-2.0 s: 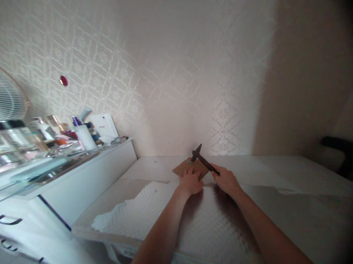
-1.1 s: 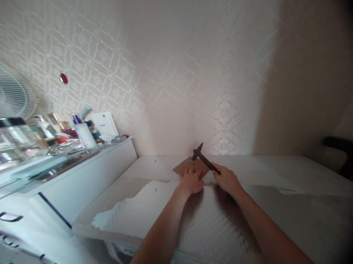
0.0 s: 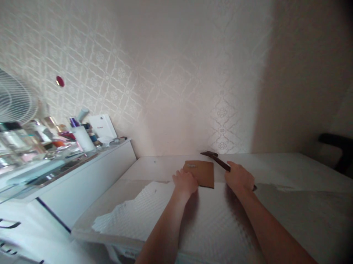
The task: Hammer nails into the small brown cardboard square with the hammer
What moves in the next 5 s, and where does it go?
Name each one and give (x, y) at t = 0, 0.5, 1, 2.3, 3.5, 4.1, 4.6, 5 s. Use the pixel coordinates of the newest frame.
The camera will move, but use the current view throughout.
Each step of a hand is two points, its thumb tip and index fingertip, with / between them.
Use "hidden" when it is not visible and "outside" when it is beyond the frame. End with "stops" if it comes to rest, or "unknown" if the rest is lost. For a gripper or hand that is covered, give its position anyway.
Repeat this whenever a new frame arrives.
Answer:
dark hammer with wooden handle: (223, 165) (221, 167) (228, 172) stops
left hand: (196, 178)/(189, 177) (204, 187)/(197, 184) (165, 162)/(166, 161) (157, 160)/(156, 160) (195, 167)/(198, 166) (196, 170)/(197, 169) stops
right hand: (230, 170)/(227, 162) (218, 170)/(218, 163) (203, 177)/(200, 171) stops

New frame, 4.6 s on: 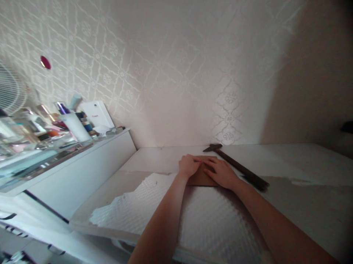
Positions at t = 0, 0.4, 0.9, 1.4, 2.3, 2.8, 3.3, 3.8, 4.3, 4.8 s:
dark hammer with wooden handle: (234, 164) (234, 164) (234, 164) (230, 161) (214, 151) (215, 154) stops
small brown cardboard square: (202, 172) (202, 172) (203, 171) (201, 171) (195, 158) stops
left hand: (200, 162)/(201, 162) (199, 161)/(199, 161) (196, 159)/(197, 160) (230, 181)/(220, 176) (206, 174)/(208, 164) stops
right hand: (205, 170)/(201, 162) (205, 170)/(202, 163) (211, 166)/(209, 157) (238, 165)/(236, 160) (221, 159)/(217, 153) stops

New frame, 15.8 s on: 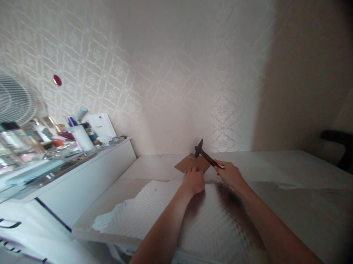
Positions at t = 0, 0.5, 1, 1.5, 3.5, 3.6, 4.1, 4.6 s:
dark hammer with wooden handle: (210, 160) (211, 160) (210, 161) (221, 160) (230, 169) stops
small brown cardboard square: (192, 166) (193, 166) (192, 166) (194, 166) (192, 175) (193, 174) (193, 175) (198, 176)
left hand: (202, 179)/(204, 170) (202, 179)/(204, 170) (202, 179)/(204, 169) (201, 173)/(195, 165) (159, 155)/(157, 155) (159, 156)/(156, 155) (176, 151)/(176, 152) (190, 157)/(192, 156)
right hand: (216, 167)/(213, 161) (216, 167)/(213, 161) (216, 167)/(213, 162) (226, 166)/(225, 160) (203, 178)/(198, 170) (203, 178)/(198, 170) (203, 177)/(198, 170) (202, 174)/(199, 168)

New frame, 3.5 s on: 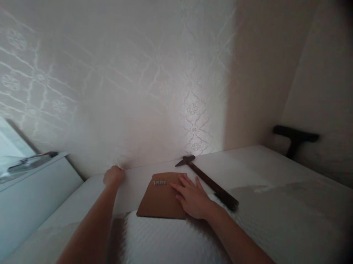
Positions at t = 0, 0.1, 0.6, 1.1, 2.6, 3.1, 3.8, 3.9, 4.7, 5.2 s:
dark hammer with wooden handle: (207, 180) (207, 180) (207, 180) (207, 180) (207, 180) (207, 180) (207, 180) (207, 180) (196, 168) (175, 174)
small brown cardboard square: (164, 194) (165, 194) (165, 194) (171, 195) (169, 196) (170, 196) (172, 195) (176, 197) (161, 183) (160, 183)
left hand: (122, 171)/(119, 171) (122, 172)/(118, 171) (143, 163)/(144, 163) (160, 172)/(163, 169) (166, 183)/(169, 182) (166, 184)/(171, 182) (165, 181)/(169, 178) (172, 184)/(174, 183) (184, 194)/(179, 180) (181, 194)/(172, 183)
right hand: (177, 197)/(172, 185) (177, 197)/(171, 185) (177, 196)/(172, 185) (176, 192)/(173, 182) (172, 205)/(174, 184) (172, 206)/(174, 185) (181, 189)/(180, 179) (192, 180)/(191, 172) (203, 175)/(200, 166) (184, 183)/(178, 172)

